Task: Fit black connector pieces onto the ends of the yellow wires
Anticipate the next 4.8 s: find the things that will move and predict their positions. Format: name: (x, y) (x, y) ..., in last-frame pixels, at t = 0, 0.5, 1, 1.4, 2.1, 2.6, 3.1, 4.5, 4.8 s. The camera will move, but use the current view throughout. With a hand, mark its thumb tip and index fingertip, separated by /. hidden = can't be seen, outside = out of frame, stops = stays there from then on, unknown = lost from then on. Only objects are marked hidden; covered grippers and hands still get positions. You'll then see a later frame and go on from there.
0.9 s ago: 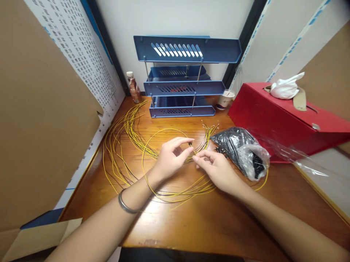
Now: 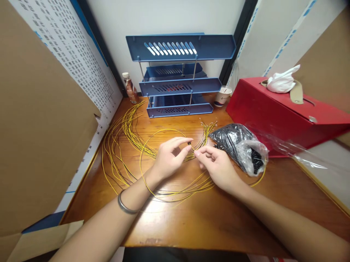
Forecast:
yellow wire: (140, 162) (139, 166) (137, 167) (135, 166) (134, 165) (134, 165) (133, 166) (134, 172) (133, 172)

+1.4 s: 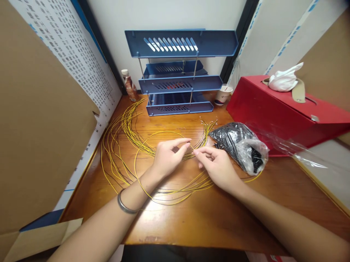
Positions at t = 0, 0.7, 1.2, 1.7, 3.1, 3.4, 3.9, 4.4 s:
yellow wire: (135, 164) (133, 163) (133, 163) (132, 165) (133, 170) stops

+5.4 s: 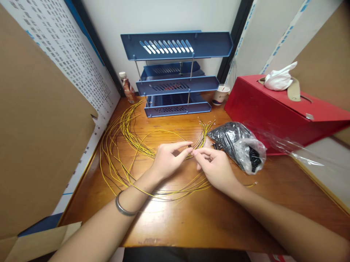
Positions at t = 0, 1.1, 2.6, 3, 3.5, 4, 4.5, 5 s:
yellow wire: (129, 173) (125, 173) (121, 172) (121, 172) (120, 172) stops
left hand: (191, 150)/(192, 145) (191, 149)/(189, 142) (190, 149)/(190, 143) (189, 149)/(191, 145) (191, 150)/(192, 146) (185, 145)/(187, 141) (191, 151)/(193, 147) (189, 149)/(190, 144)
right hand: (193, 152)/(191, 160) (193, 152)/(192, 161) (192, 152)/(191, 159) (192, 152)/(190, 157) (193, 151)/(199, 166) stops

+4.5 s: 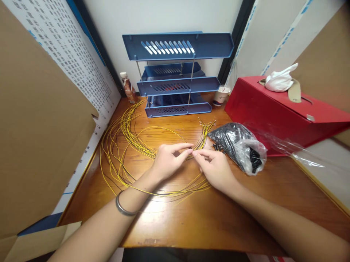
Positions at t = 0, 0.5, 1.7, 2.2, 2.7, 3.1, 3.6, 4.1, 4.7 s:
yellow wire: (119, 172) (119, 172) (118, 170) (118, 169) (115, 165) stops
small black connector piece: (190, 148) (189, 146) (192, 148) (191, 147) (186, 141) (194, 146) stops
left hand: (191, 151)/(193, 148) (189, 149)/(190, 144) (191, 151)/(195, 148) (191, 147)/(189, 148) (185, 138)/(184, 143) (192, 145)/(191, 147) (191, 145)/(192, 147) (188, 143)/(190, 145) (185, 140)/(186, 140)
right hand: (193, 152)/(196, 166) (193, 152)/(196, 166) (193, 153)/(191, 159) (193, 151)/(192, 156) (190, 154)/(194, 144) (192, 151)/(193, 148) stops

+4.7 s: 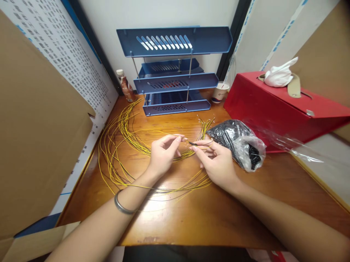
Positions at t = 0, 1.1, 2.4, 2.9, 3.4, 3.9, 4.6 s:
left hand: (184, 138)/(185, 138) (186, 141)/(187, 144) (177, 134)/(177, 137) (185, 140)/(184, 144) (183, 138)/(182, 143) (186, 140)/(186, 143) (186, 141)/(186, 142)

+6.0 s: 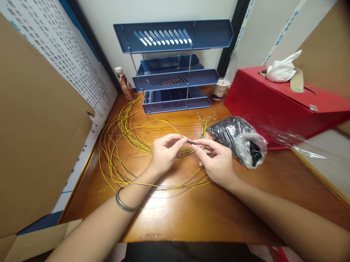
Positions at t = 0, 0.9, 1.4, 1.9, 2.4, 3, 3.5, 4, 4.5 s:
right hand: (191, 147)/(190, 145) (192, 147)/(190, 145) (196, 141)/(191, 144) (196, 141)/(190, 143) (195, 141)/(190, 142) (198, 140)/(193, 139) (195, 141)/(190, 140) stops

